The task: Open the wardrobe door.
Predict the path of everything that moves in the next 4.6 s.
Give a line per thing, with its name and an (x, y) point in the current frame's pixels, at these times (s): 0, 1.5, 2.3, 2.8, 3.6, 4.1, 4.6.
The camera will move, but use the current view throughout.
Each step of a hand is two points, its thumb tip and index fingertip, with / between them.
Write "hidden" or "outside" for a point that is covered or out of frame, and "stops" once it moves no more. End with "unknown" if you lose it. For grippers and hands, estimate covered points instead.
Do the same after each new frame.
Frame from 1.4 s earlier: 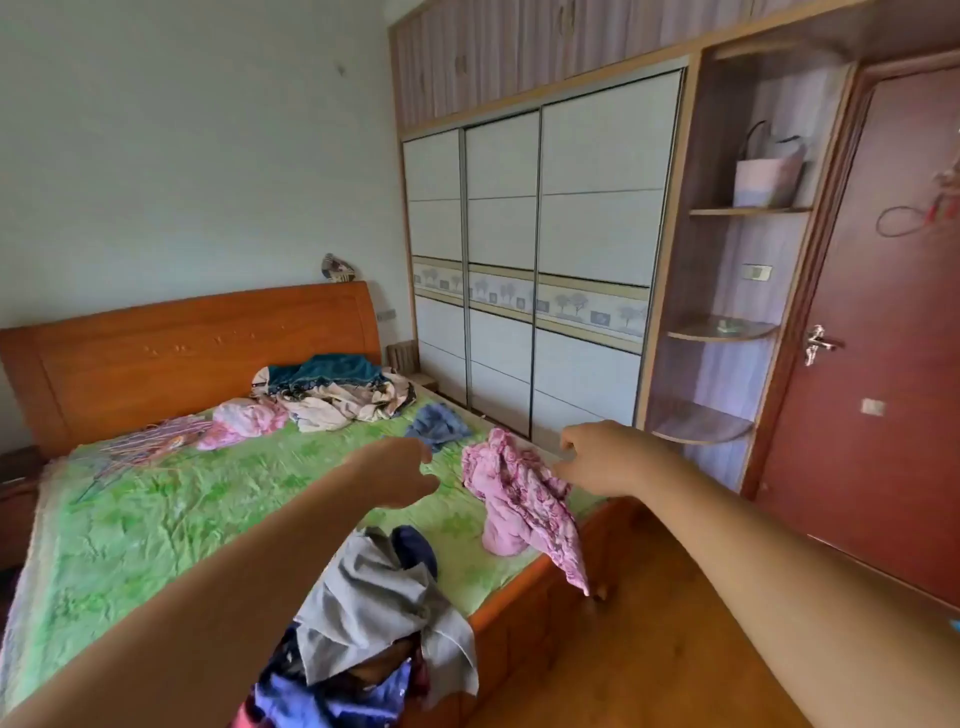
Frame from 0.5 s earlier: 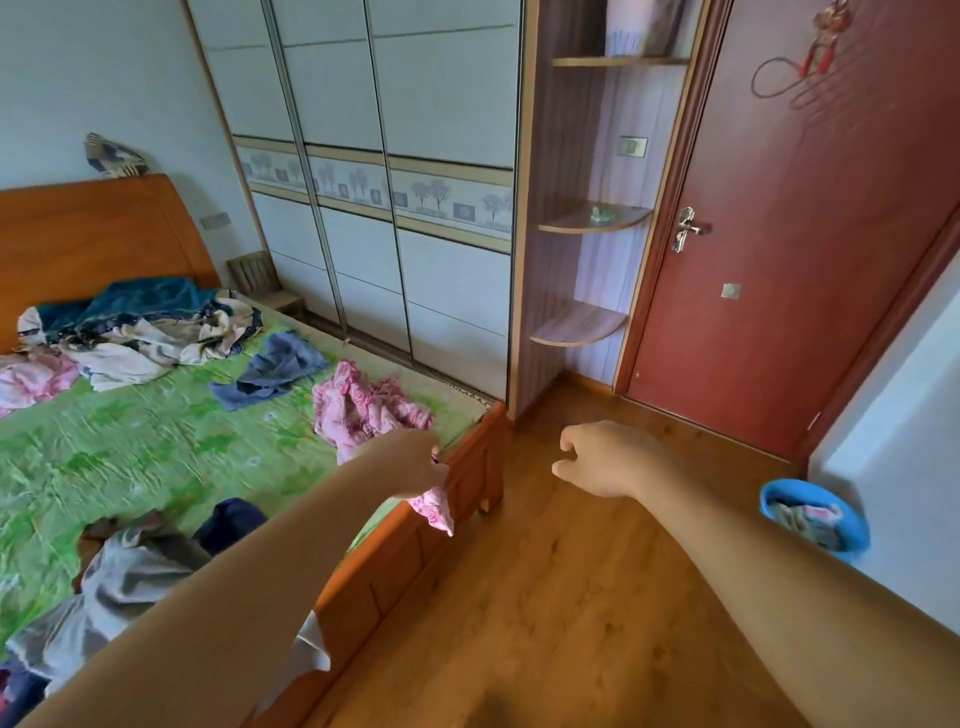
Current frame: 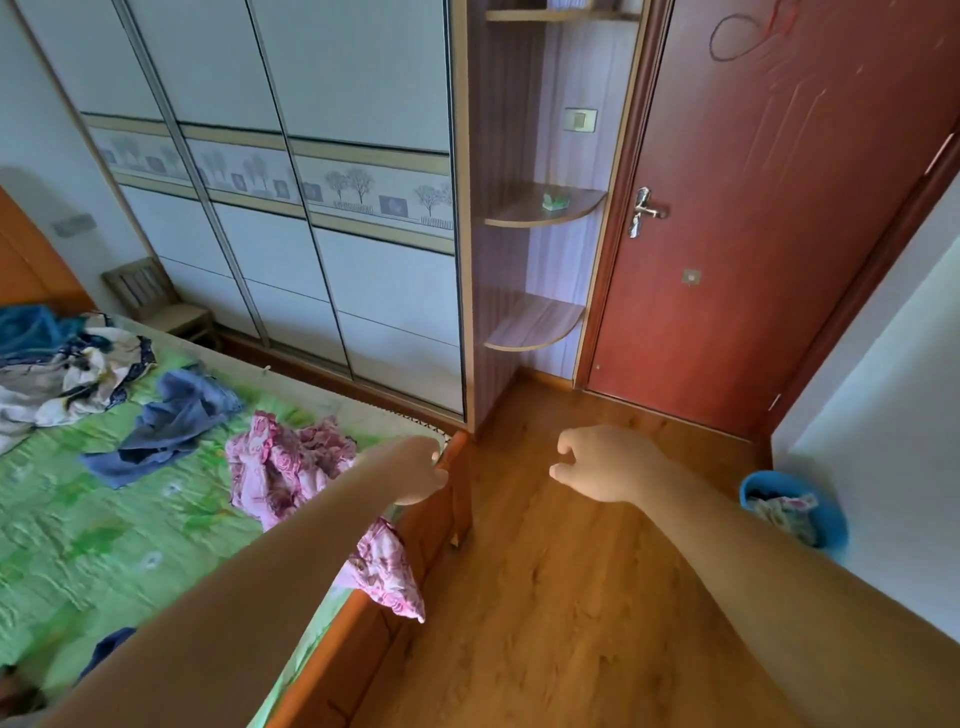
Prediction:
left hand: (444, 467)/(438, 448) (418, 262)/(408, 268) (356, 257)/(342, 262) (304, 259)/(295, 264) (337, 239)/(337, 243) (348, 237)/(353, 240) (358, 213)/(363, 215)
right hand: (552, 462)/(565, 454) (454, 242)/(452, 241) (386, 241)/(387, 245) (338, 240)/(341, 245) (359, 240)/(366, 245) (364, 239)/(377, 245) (374, 206)/(383, 208)

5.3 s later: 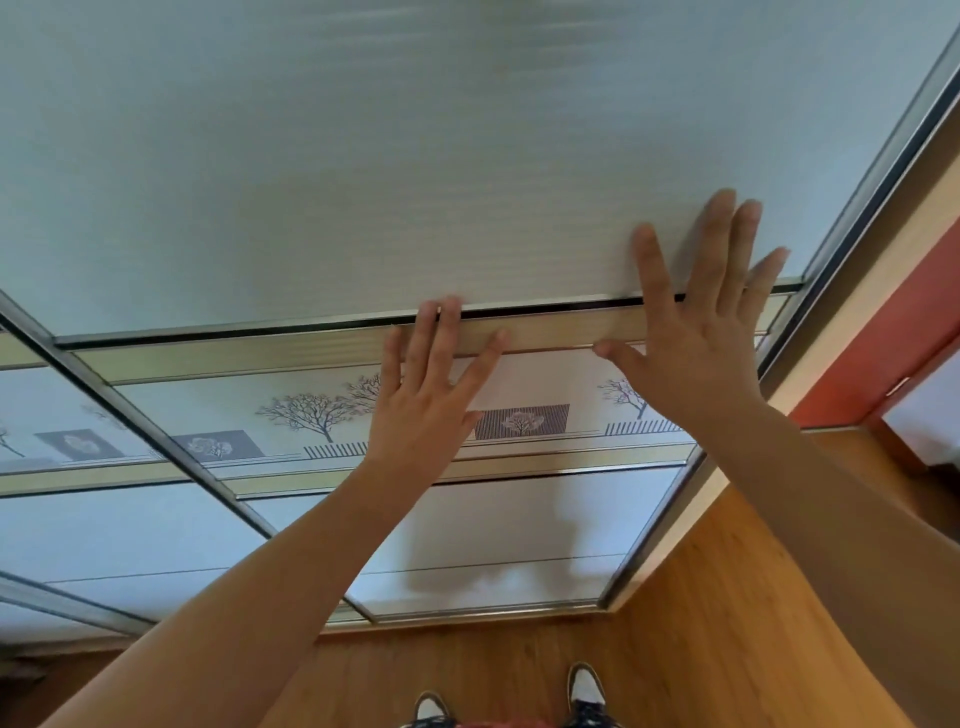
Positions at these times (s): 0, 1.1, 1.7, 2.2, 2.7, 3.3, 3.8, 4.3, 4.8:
white sliding wardrobe door with tree pattern: (442, 293) (242, 302) (2, 315) outside outside outside outside stops
left hand: (469, 409)/(490, 326) (329, 422)/(276, 347) (413, 433)/(396, 362) (304, 406)/(297, 371) (206, 408)/(204, 373) (155, 390)/(167, 383) (179, 465)/(172, 466) (174, 653)/(161, 667) outside
right hand: (595, 341)/(655, 222) (415, 363)/(396, 271) (367, 252)/(381, 216) (181, 260)/(233, 245) (49, 278)/(120, 263) outside/(101, 296) (198, 391)/(227, 380) (249, 534)/(257, 512) outside/(90, 707)

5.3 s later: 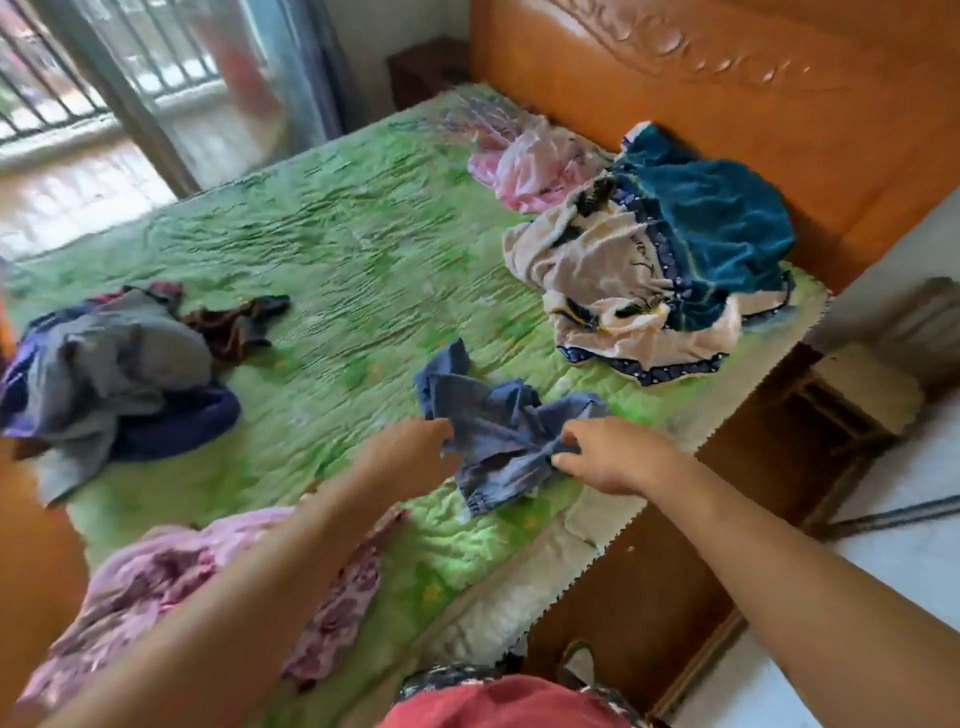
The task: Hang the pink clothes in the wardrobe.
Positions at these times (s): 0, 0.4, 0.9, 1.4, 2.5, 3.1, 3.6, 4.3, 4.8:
pink floral jacket: (180, 585) (180, 585) (180, 585) (90, 654) (101, 594) (98, 645) (71, 647) (24, 696) outside
left hand: (454, 453)/(454, 440) (286, 615)/(271, 606) outside/(182, 716) (160, 675)/(155, 649) (160, 582)/(185, 592) (58, 704)/(59, 702) (104, 691)/(63, 701) outside (73, 534)/(55, 460)
right hand: (553, 455)/(570, 452) (374, 535)/(381, 514) (299, 600)/(312, 578) (241, 599)/(245, 560) (165, 626)/(191, 619) (196, 683)/(183, 661) (174, 647)/(147, 602) (193, 557)/(176, 557) (35, 551)/(57, 517)

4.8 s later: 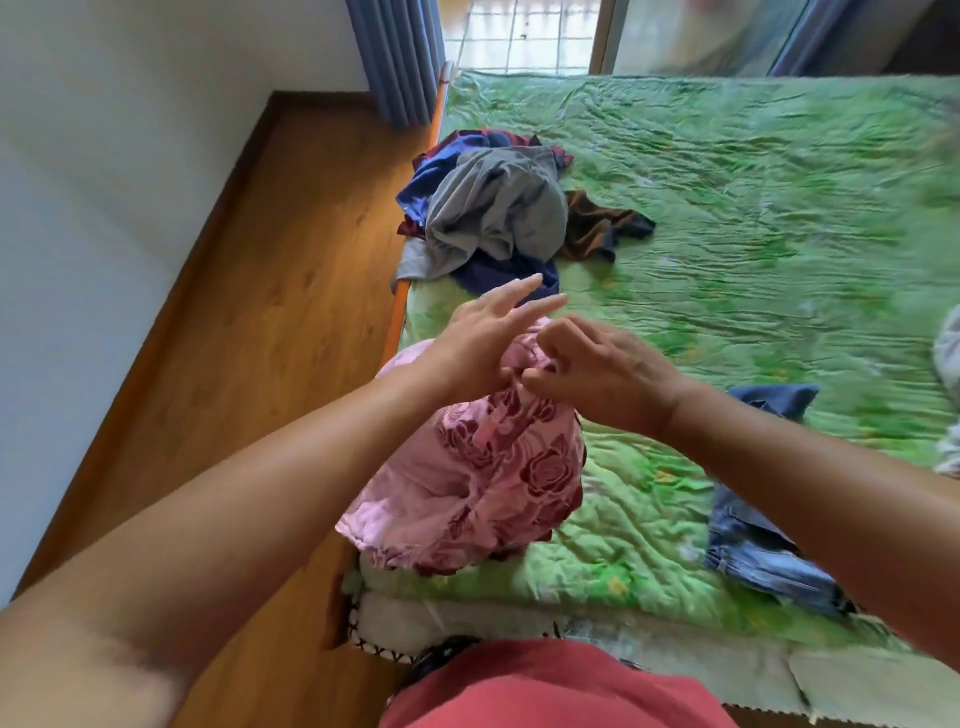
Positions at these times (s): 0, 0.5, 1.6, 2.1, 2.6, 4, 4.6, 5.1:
pink floral jacket: (473, 458) (488, 447) (516, 371) (552, 401) (719, 478) hidden hidden hidden
left hand: (522, 361)/(554, 296) (522, 314)/(558, 288) (328, 252)/(334, 258) (433, 296)/(433, 303) (664, 337)/(706, 328) outside unknown
right hand: (530, 371)/(551, 353) (564, 431)/(566, 364) (664, 271)/(660, 237) (704, 326)/(731, 302) outside unknown

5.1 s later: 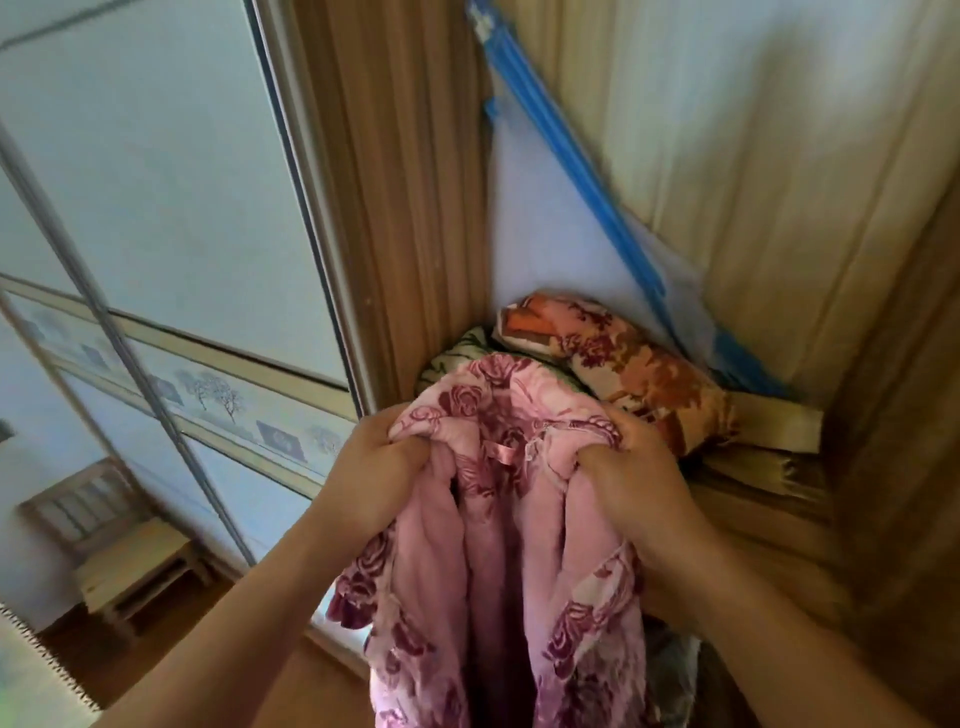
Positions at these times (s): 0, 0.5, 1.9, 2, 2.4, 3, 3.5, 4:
pink floral jacket: (502, 548) (633, 360) (676, 414) (667, 423) (666, 395) hidden hidden hidden
left hand: (420, 452)/(448, 444) (573, 236)/(593, 228) (593, 293)/(595, 285) (595, 308)/(594, 294) (608, 271)/(604, 247) outside outside outside
right hand: (565, 450)/(544, 407) (737, 272)/(711, 218) (782, 327)/(782, 328) (767, 335)/(776, 335) (739, 283)/(729, 259) outside outside outside

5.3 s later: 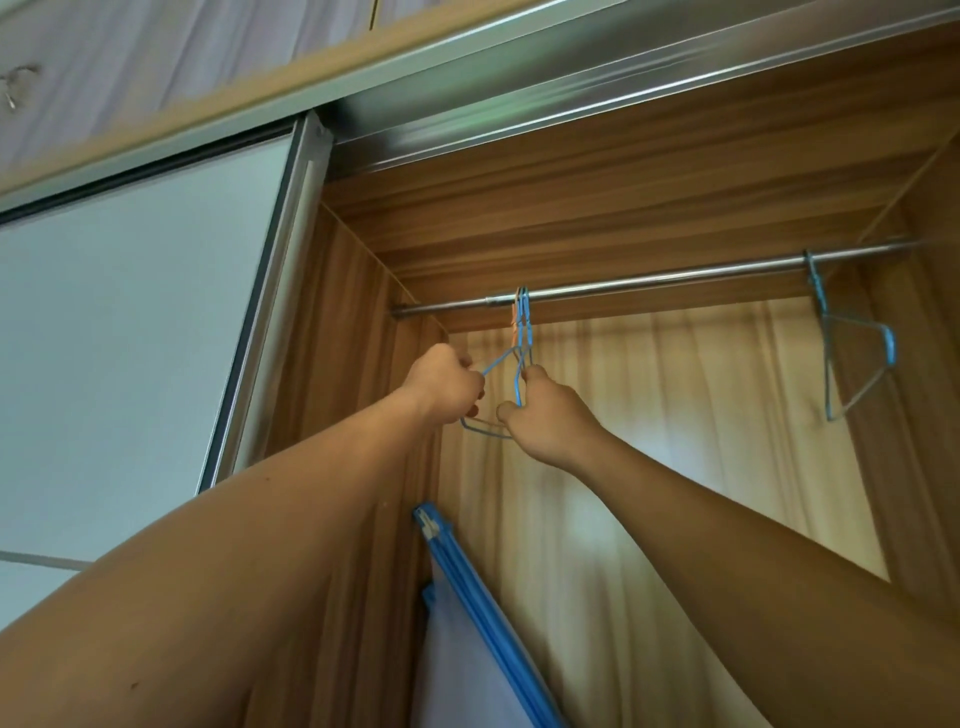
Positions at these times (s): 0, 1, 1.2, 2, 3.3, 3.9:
blue wire hanger: (525, 372) (631, 345) (657, 433) outside outside outside
blue wire hanger: (495, 393) (522, 384) stops
orange wire hanger: (487, 393) (520, 383) stops
left hand: (471, 378)/(471, 375) (591, 385)/(583, 355) (653, 464)/(618, 436) outside outside outside
right hand: (505, 403)/(517, 382) (731, 165)/(707, 236) (766, 197)/(772, 283) outside outside outside

